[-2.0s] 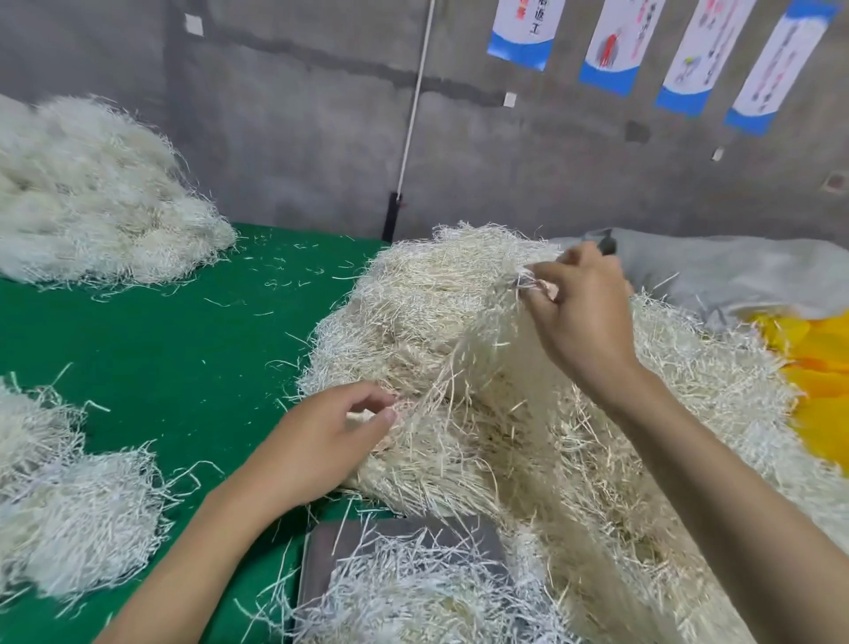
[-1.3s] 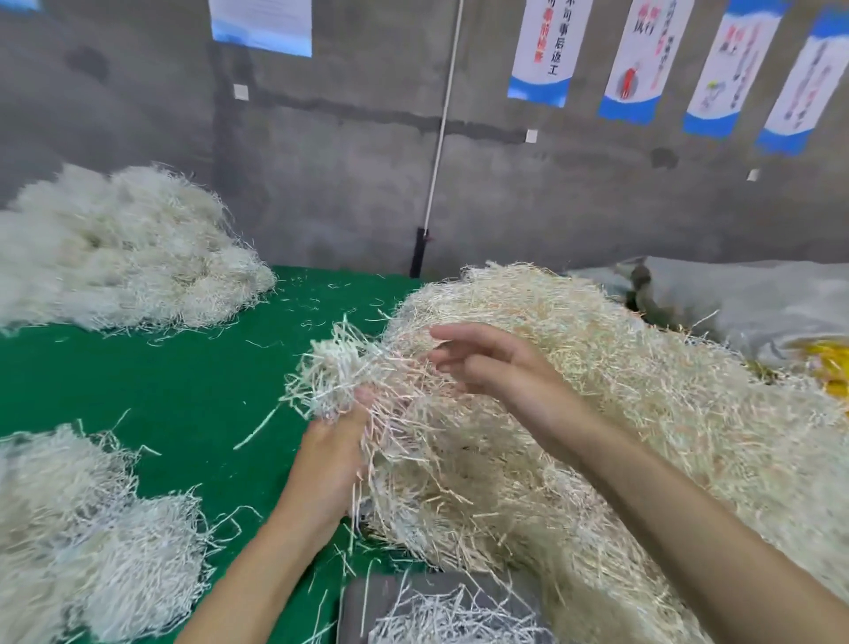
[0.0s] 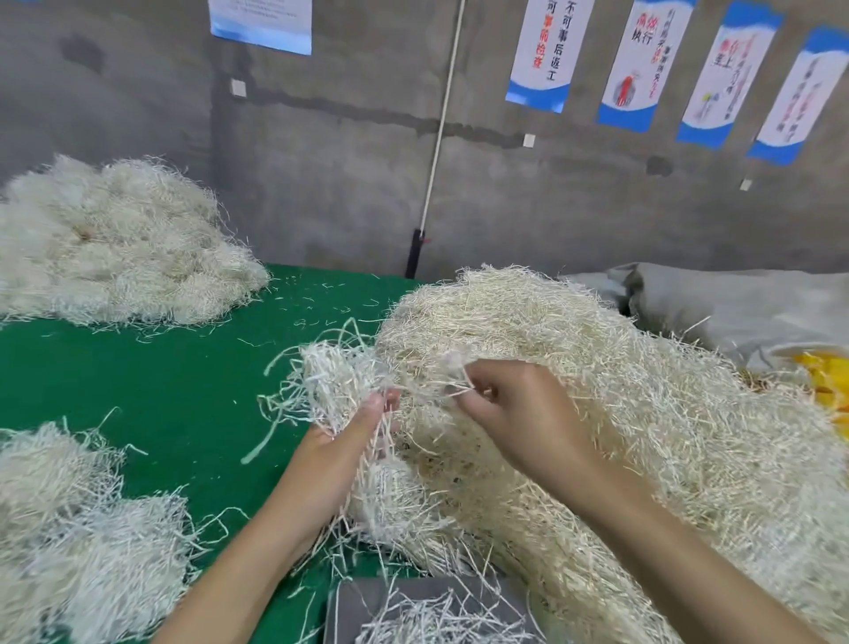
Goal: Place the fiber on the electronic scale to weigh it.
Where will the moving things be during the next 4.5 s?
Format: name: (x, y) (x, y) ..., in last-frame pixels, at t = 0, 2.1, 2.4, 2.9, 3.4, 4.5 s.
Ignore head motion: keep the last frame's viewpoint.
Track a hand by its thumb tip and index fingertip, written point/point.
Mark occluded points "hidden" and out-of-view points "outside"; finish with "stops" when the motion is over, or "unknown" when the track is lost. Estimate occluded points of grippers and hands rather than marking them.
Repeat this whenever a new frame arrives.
clump of pale straw fiber: (348, 405) (317, 404) (393, 381) (422, 376) (412, 414) (510, 414)
left hand: (380, 385)/(386, 403) (324, 381)/(317, 406) (405, 324)/(396, 328) (471, 291)/(477, 299) (472, 382)/(477, 388) (517, 426)/(557, 422)
right hand: (458, 391)/(469, 410) (490, 436)/(474, 360) (421, 474)/(410, 478) (456, 460)/(443, 445) (438, 546)/(423, 560) (494, 366)/(502, 333)

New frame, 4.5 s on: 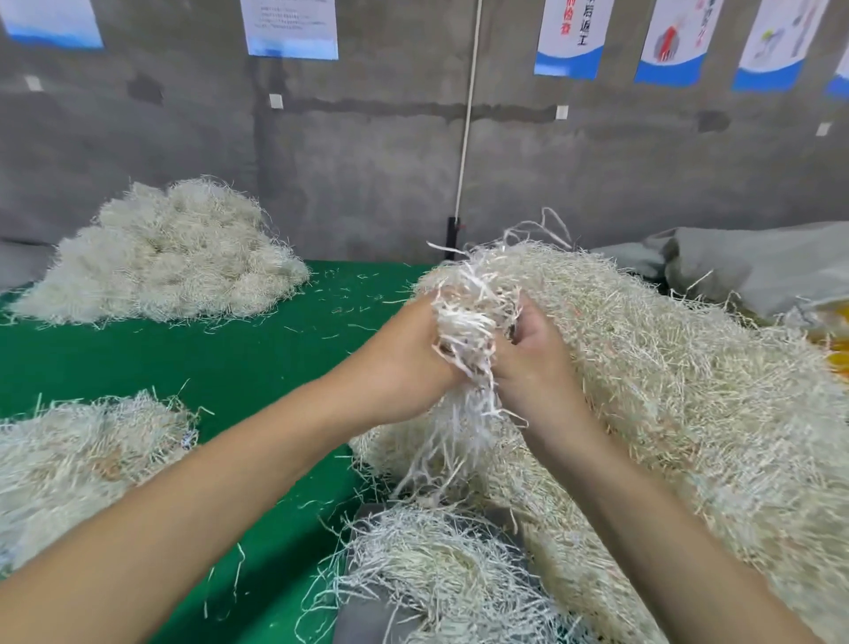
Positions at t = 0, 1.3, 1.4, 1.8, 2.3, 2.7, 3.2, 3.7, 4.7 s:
clump of pale straw fiber: (467, 352) (426, 473) (430, 453) (377, 383) (392, 364) (405, 344) (434, 457) (443, 562) (433, 561)
left hand: (475, 362)/(498, 353) (413, 469)/(397, 412) (455, 445)/(435, 414) (364, 347)/(379, 359) (395, 307)/(378, 297) (401, 312)/(429, 319) (467, 510)/(401, 401) (439, 561)/(424, 495) (388, 487)/(396, 447)
right hand: (454, 315)/(462, 289) (454, 437)/(459, 454) (476, 445)/(465, 446) (460, 362)/(433, 353) (471, 447)/(488, 481) (463, 341)/(427, 325) (452, 434)/(483, 422) (474, 510)/(473, 437) (536, 483)/(510, 448)

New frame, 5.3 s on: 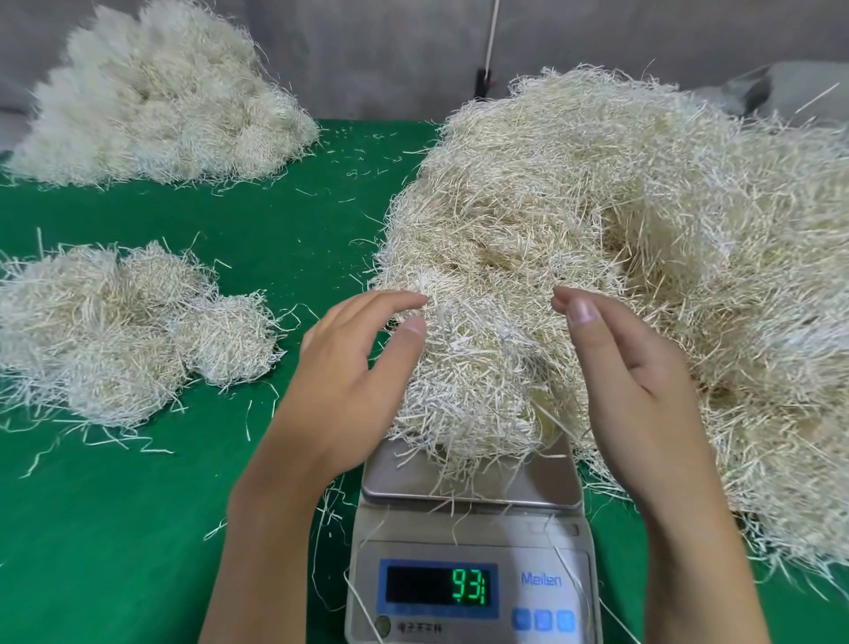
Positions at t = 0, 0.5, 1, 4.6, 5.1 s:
clump of pale straw fiber: (467, 381) (478, 374) (455, 304) (208, 287) (184, 280)
left hand: (417, 313)/(447, 295) (532, 466)/(445, 266) (490, 341)/(489, 312) unknown
right hand: (593, 307)/(556, 281) (637, 301)/(574, 292) (518, 253)/(498, 247) (309, 311)/(295, 326) unknown

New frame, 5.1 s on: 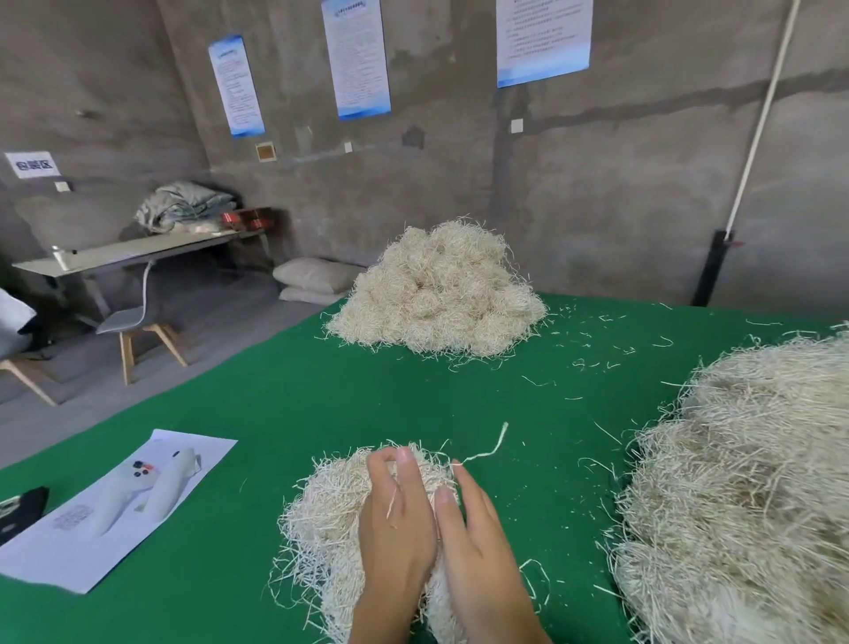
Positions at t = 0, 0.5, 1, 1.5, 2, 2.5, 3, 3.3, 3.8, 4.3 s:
clump of pale straw fiber: (435, 501) (418, 486) (439, 476) stops
clump of pale straw fiber: hidden hidden hidden outside outside outside outside outside outside (806, 528)

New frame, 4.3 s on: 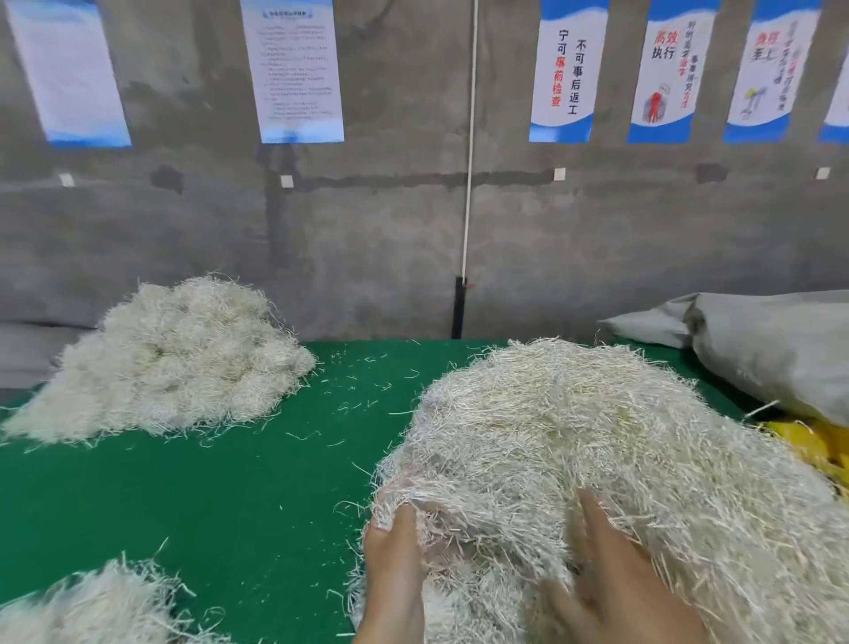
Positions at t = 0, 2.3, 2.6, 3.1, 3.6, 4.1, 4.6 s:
clump of pale straw fiber: (451, 511) hidden (425, 516) (415, 521) (443, 532) (515, 514) (528, 557)

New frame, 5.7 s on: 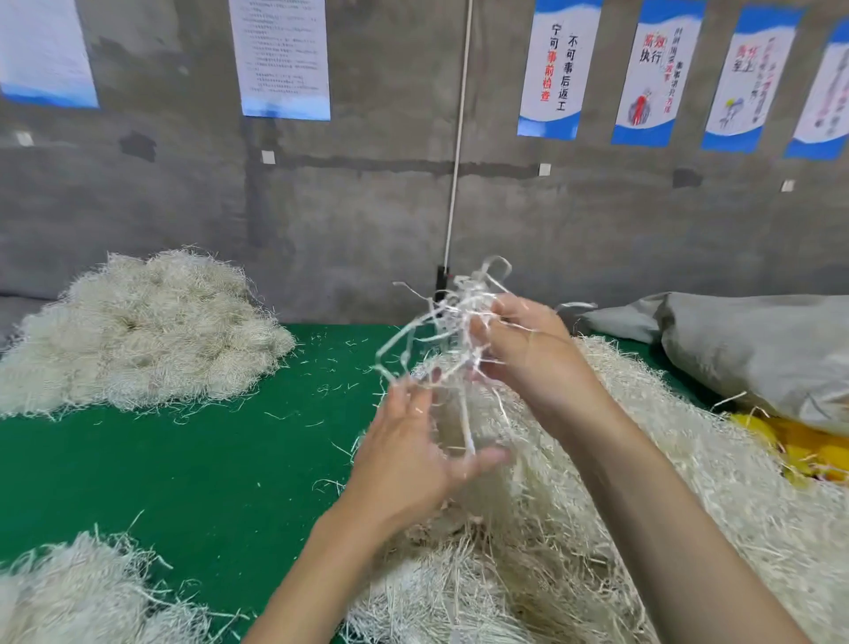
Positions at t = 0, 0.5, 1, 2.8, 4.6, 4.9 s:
clump of pale straw fiber: (458, 359) (427, 473) (437, 504) hidden hidden hidden
left hand: (515, 460)/(450, 372) (383, 430)/(385, 401) (373, 491)/(362, 484) unknown
right hand: (465, 323)/(453, 328) (475, 423)/(459, 417) (499, 482)/(492, 453) (575, 463)/(587, 417) (530, 575)/(530, 505) (505, 456)/(531, 376)

